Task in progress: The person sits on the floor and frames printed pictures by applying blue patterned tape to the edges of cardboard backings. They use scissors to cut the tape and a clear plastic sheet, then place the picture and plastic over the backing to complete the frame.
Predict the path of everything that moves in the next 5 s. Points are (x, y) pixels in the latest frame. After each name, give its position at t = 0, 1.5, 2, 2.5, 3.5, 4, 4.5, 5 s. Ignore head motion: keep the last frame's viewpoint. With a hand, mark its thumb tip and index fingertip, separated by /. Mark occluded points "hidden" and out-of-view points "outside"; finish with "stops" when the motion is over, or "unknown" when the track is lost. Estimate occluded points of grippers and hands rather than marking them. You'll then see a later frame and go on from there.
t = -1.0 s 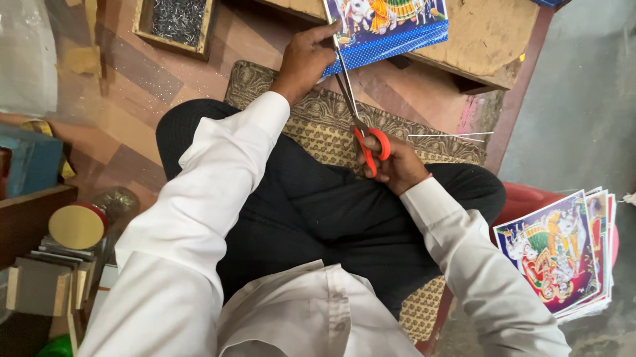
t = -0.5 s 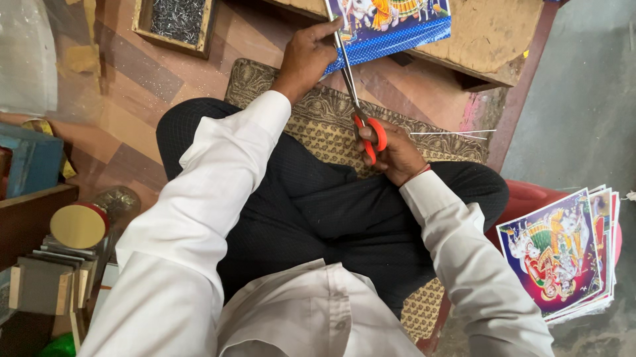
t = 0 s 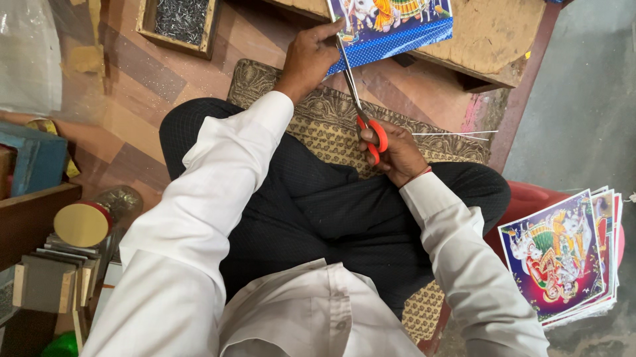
orange-handled scissors: (362, 114) (368, 127) hidden hidden hidden hidden hidden hidden
deity picture on backing with blue tape edge: (390, 17) outside (384, 94) (378, 144) (426, 169) (389, 137) (387, 175) (390, 171)
left hand: (335, 52)/(340, 19) outside (372, 41)/(365, 19) (356, 106)/(346, 88) (368, 133)/(355, 116) (349, 116)/(338, 102) (362, 139)/(342, 129) (365, 148)/(345, 137)
right hand: (366, 132)/(360, 128) (451, 32)/(467, 16) (499, 131)/(514, 88) (365, 115)/(416, 62) (408, 123)/(443, 78) (495, 157)/(531, 123) (423, 127)/(455, 73) (460, 174)/(477, 141)

